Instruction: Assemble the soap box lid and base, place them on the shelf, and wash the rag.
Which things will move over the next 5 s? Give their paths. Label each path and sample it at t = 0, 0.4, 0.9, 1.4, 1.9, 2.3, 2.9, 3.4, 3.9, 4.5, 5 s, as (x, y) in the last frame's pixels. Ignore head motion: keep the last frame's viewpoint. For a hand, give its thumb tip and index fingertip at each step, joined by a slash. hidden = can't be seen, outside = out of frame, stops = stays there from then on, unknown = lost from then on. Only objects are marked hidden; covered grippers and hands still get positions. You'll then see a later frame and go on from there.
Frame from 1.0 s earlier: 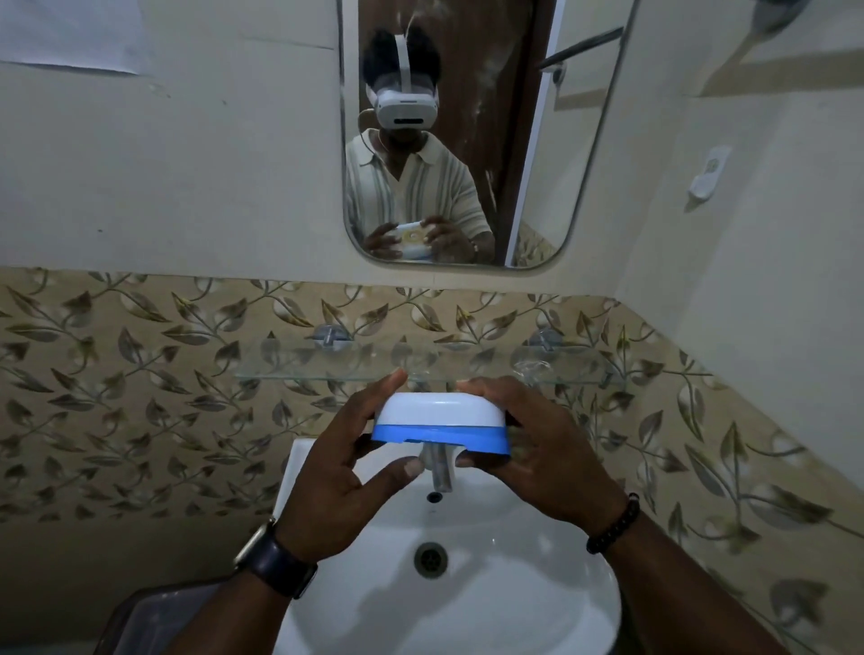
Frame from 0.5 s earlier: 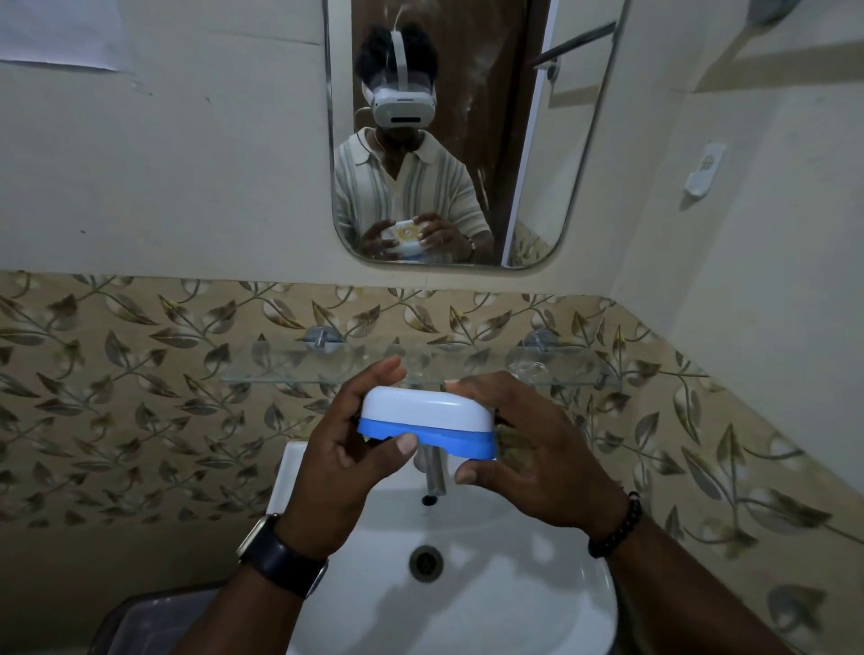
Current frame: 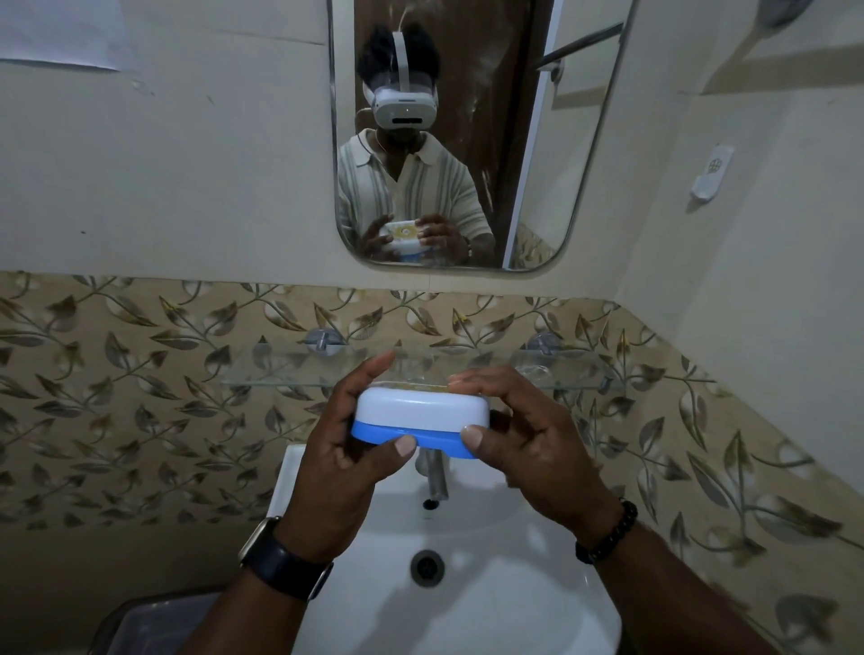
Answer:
white and blue soap box: (420, 420) (408, 413) (398, 418) (409, 418) (442, 368) (450, 349) stops
olive-brown rag: hidden hidden hidden hidden (517, 469) (517, 469) (517, 469) (517, 469) (517, 469) (520, 459) (542, 483)
left hand: (411, 439)/(389, 362) (399, 430)/(376, 362) (377, 431)/(366, 368) (393, 433)/(377, 379) (436, 383)/(418, 346) (452, 362)/(442, 332) (458, 368)/(444, 333) (520, 453)/(528, 417) (537, 468)/(532, 434) (507, 495)/(527, 480) (518, 491)/(533, 486)
right hand: (469, 422)/(459, 389) (452, 436)/(449, 386) (443, 439)/(445, 382) (461, 432)/(459, 388) (464, 380)/(471, 344) (462, 365)/(467, 336) (459, 372)/(469, 324) (523, 437)/(534, 397) (534, 462)/(551, 418) (539, 512)/(532, 475) (563, 490)/(553, 481)

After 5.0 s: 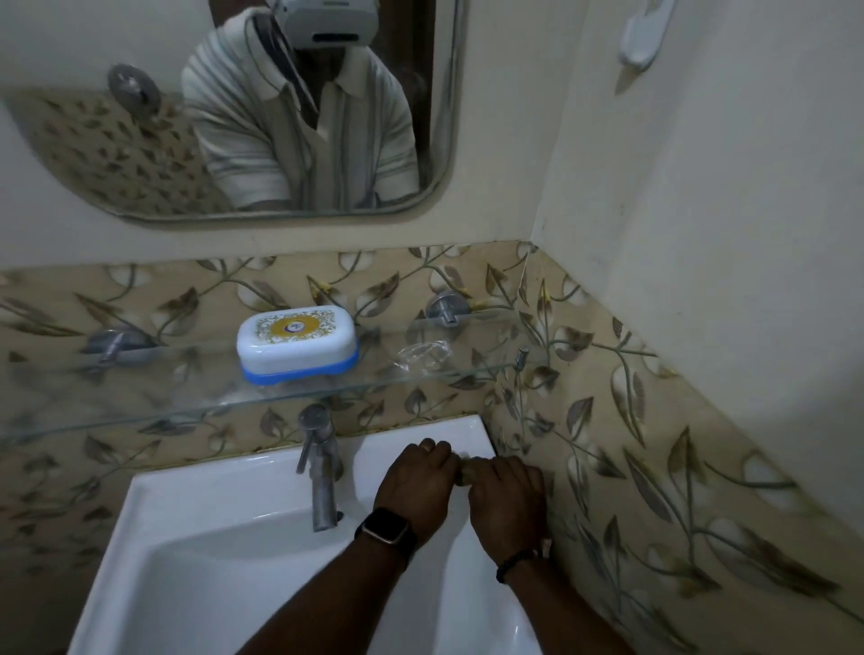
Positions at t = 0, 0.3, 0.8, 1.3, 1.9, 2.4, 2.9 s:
olive-brown rag: (466, 470) (446, 412) outside outside outside outside outside
left hand: (430, 495)/(448, 486) (394, 442)/(409, 432) outside outside outside outside outside
right hand: (485, 483)/(473, 473) (466, 432)/(459, 415) outside outside outside outside outside

